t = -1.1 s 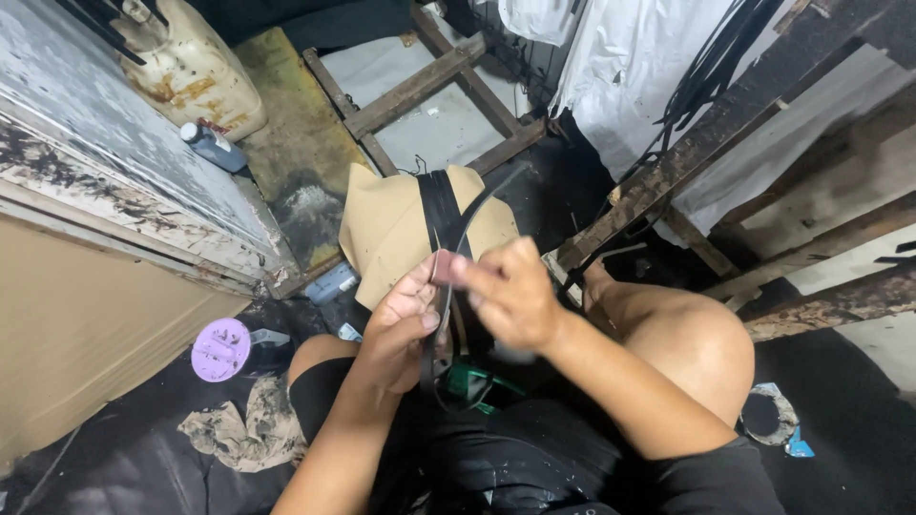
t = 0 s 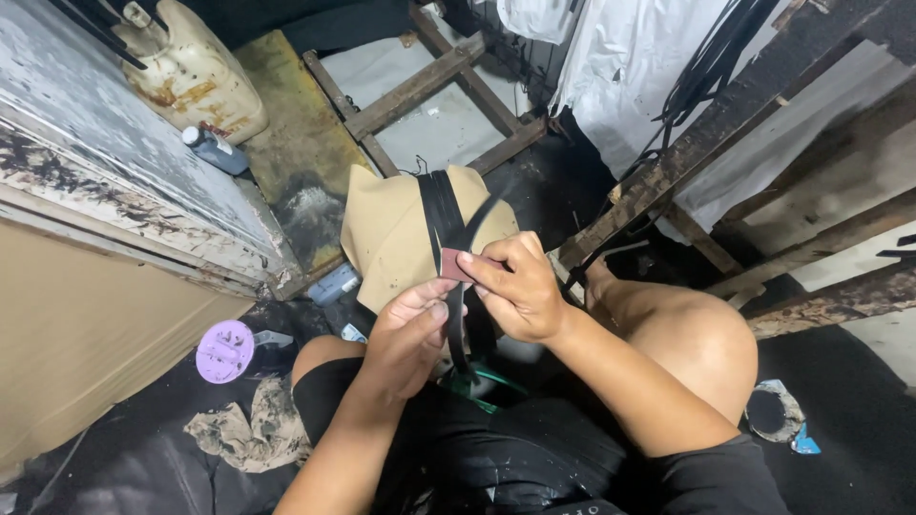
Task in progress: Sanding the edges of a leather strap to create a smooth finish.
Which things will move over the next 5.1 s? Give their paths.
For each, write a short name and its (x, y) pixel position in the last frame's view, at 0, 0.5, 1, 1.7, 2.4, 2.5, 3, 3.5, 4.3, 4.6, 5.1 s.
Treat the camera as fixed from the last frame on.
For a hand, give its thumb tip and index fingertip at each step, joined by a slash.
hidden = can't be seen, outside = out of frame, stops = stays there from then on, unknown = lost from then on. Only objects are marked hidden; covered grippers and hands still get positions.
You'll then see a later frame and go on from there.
black leather strap: (455, 308) (441, 308) (438, 303) (445, 313) (445, 310) (439, 307) (437, 306) (443, 313) (439, 313) (448, 320) (435, 331)
reddish-brown sandpaper strip: (458, 266) (450, 263) (439, 304) (463, 259) (457, 262) (431, 310) (454, 259) (448, 277) (432, 316) (452, 274) (447, 278)
left hand: (439, 314)/(450, 280) (436, 328)/(446, 264) (428, 332)/(442, 263) (433, 337)/(448, 273) (437, 329)/(442, 260) (436, 323)/(441, 261) (430, 333)/(444, 261) (431, 311)/(441, 281) (432, 332)/(442, 266) (438, 315)/(452, 270) (434, 330)/(446, 273)
right hand: (479, 284)/(460, 259) (480, 283)/(453, 262) (470, 305)/(434, 302) (486, 274)/(464, 252) (480, 280)/(458, 260) (466, 323)/(434, 309) (475, 276)/(455, 253) (471, 293)/(450, 274) (451, 316)/(429, 316) (478, 288)/(456, 271) (479, 298)/(450, 281)

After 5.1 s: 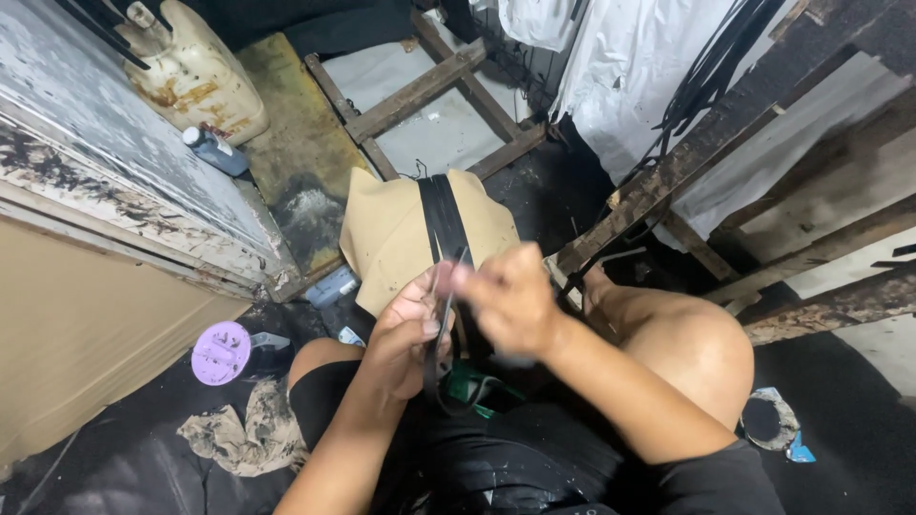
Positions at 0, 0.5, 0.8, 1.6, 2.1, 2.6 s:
black leather strap: (437, 332) (435, 331) (439, 330) (434, 351) (442, 341) (474, 315)
reddish-brown sandpaper strip: (449, 279) (460, 268) (470, 247) (452, 294) (528, 194) hidden
left hand: (436, 330)/(448, 274) (432, 341)/(446, 282) (434, 339)/(448, 280) (432, 348)/(453, 293) (436, 342)/(450, 282) (467, 304)/(453, 259)
right hand: (482, 299)/(453, 282) (487, 283)/(465, 265) (502, 262)/(478, 242) (485, 304)/(459, 290) (534, 217)/(545, 171) (465, 291)/(474, 281)

